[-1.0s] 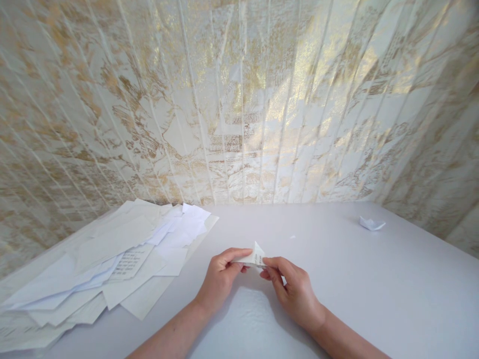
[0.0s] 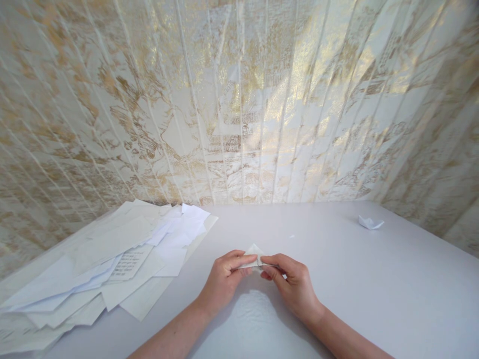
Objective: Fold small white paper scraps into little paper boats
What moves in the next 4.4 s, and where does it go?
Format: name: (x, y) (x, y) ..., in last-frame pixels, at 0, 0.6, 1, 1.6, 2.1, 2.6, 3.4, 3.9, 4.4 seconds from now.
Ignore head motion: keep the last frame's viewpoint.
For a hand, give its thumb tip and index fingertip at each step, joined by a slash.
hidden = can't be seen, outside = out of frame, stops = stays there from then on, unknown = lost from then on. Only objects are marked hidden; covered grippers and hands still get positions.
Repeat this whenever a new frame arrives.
folded white paper scrap with printed text: (255, 258) (256, 256) (256, 255) (255, 254) (256, 254) (256, 253) (251, 265) (259, 272) (260, 266)
left hand: (250, 267)/(258, 258) (245, 259)/(251, 257) (247, 263)/(249, 256) (246, 263)/(246, 256) (248, 261)/(247, 252) (246, 262)/(246, 253) (248, 268)/(245, 244) (249, 272)/(261, 254) (250, 265)/(257, 259)
right hand: (265, 266)/(259, 264) (265, 262)/(263, 264) (266, 260)/(264, 264) (266, 262)/(264, 264) (269, 262)/(267, 257) (270, 262)/(268, 261) (264, 272)/(263, 274) (264, 263)/(265, 262) (267, 263)/(267, 266)

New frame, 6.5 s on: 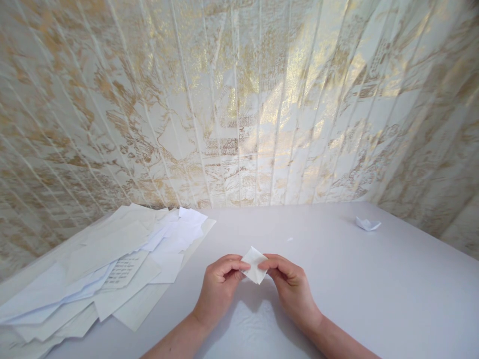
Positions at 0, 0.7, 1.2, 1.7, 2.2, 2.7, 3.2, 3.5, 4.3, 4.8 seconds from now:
folded white paper scrap with printed text: (254, 265) (253, 267) (253, 269) (253, 271) (251, 276) (255, 273) (256, 272) (255, 267) (255, 266) (253, 261)
left hand: (244, 270)/(251, 270) (246, 269)/(246, 269) (248, 266)/(242, 274) (247, 267)/(239, 273) (254, 272)/(250, 278) (252, 268)/(257, 262) (253, 268)/(249, 272) (254, 267)/(253, 274) (244, 270)/(254, 265) (250, 269)/(246, 276)
right hand: (265, 265)/(260, 270) (261, 266)/(262, 270) (261, 263)/(266, 271) (261, 263)/(266, 273) (258, 270)/(265, 268) (264, 263)/(272, 269) (250, 284)/(255, 273) (258, 266)/(260, 276) (269, 270)/(260, 271) (260, 265)/(264, 274)

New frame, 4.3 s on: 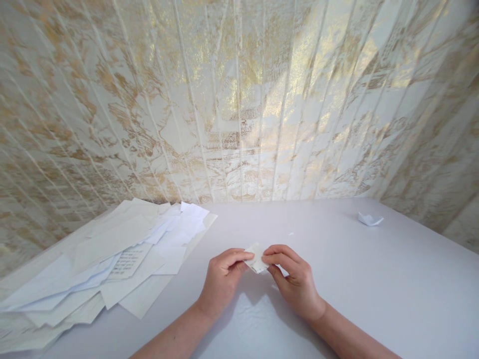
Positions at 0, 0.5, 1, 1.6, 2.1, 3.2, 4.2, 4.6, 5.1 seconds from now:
folded white paper scrap with printed text: (257, 258) (255, 254) (254, 257) (252, 259) (250, 259) (248, 259) (256, 262) (258, 268) (262, 268)
left hand: (246, 263)/(255, 258) (252, 261)/(248, 268) (252, 260)/(245, 269) (257, 265)/(252, 255) (254, 265)/(245, 253) (253, 265)/(253, 252) (250, 266)/(248, 249) (255, 272)/(254, 253) (259, 268)/(262, 261)
right hand: (271, 263)/(262, 264) (262, 258)/(265, 267) (261, 258)/(266, 267) (261, 261)/(267, 269) (257, 262)/(261, 268) (257, 266)/(251, 262) (266, 261)/(265, 264) (267, 268)/(267, 267) (273, 265)/(274, 276)

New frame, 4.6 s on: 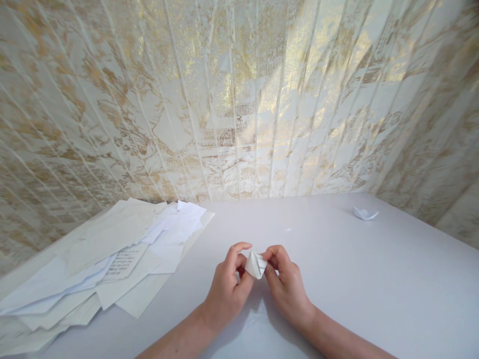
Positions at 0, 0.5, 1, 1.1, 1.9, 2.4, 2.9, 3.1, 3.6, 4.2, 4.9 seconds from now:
folded white paper scrap with printed text: (255, 264) (258, 264) (250, 263) (251, 264) (250, 264) (251, 265) (251, 259) (251, 259) (248, 257) (253, 269) (244, 247)
left hand: (252, 268)/(251, 249) (255, 264)/(259, 257) (254, 266)/(257, 259) (252, 267)/(256, 261) (249, 269)/(257, 261) (244, 273)/(258, 253) (244, 269)/(252, 244) (247, 265)/(255, 252) (246, 256)/(243, 240) (245, 263)/(246, 245) (238, 246)/(241, 228)
right hand: (264, 264)/(264, 263) (270, 261)/(271, 272) (258, 265)/(256, 262) (258, 263)/(256, 266) (257, 269)/(255, 267) (259, 271)/(256, 269) (262, 270)/(255, 262) (263, 266)/(256, 259) (260, 273)/(255, 256) (259, 266)/(257, 253) (251, 243)/(246, 241)

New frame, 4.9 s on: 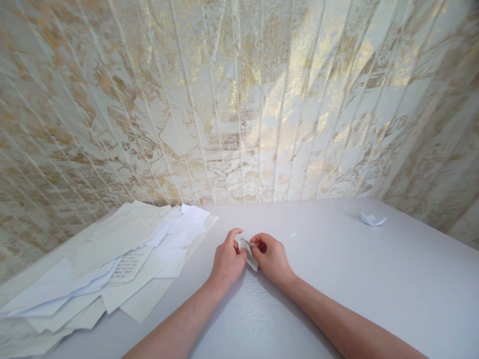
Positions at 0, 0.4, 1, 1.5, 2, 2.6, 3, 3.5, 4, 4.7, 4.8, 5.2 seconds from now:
folded white paper scrap with printed text: (248, 252) (247, 250) (246, 250) (250, 248) (250, 248) (243, 250) (254, 238) (252, 245) (248, 256) stops
left hand: (242, 251)/(244, 233) (246, 248)/(248, 255) (246, 248)/(246, 251) (248, 241)/(249, 244) (250, 242)/(252, 245) (246, 243)/(242, 238) (245, 241)/(243, 230) (242, 245)/(248, 238) (248, 259)/(252, 250) (247, 259)/(244, 242) (249, 258)/(241, 255) (240, 252)/(239, 260)
right hand: (254, 248)/(250, 246) (252, 242)/(249, 242) (251, 244)/(248, 240) (252, 243)/(248, 242) (253, 242)/(251, 239) (255, 246)/(253, 236) (267, 236)/(265, 242) (264, 242)/(265, 249) (263, 252)/(261, 257) (260, 257)/(254, 258) (260, 253)/(255, 255) (256, 251)/(254, 255)

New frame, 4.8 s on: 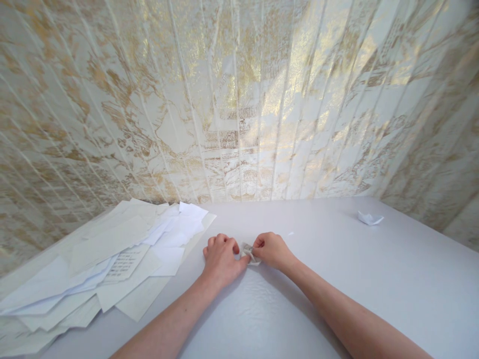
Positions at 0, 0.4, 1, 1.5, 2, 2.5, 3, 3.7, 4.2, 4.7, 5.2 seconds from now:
left hand: (247, 257)/(239, 253) (238, 251)/(237, 258) (237, 258)/(239, 264) (237, 257)/(238, 263) (237, 251)/(237, 250) (233, 250)/(234, 255) (234, 252)/(235, 252) (236, 253)/(238, 255) (239, 254)/(244, 252) (239, 253)/(239, 255) (243, 246)/(239, 251)
right hand: (258, 251)/(253, 254) (254, 249)/(251, 253) (257, 253)/(252, 256) (258, 253)/(253, 256) (254, 252)/(253, 256) (256, 246)/(250, 252) (265, 255)/(256, 259) (263, 250)/(260, 262) (263, 252)/(260, 266) (263, 249)/(259, 262) (261, 249)/(257, 259)

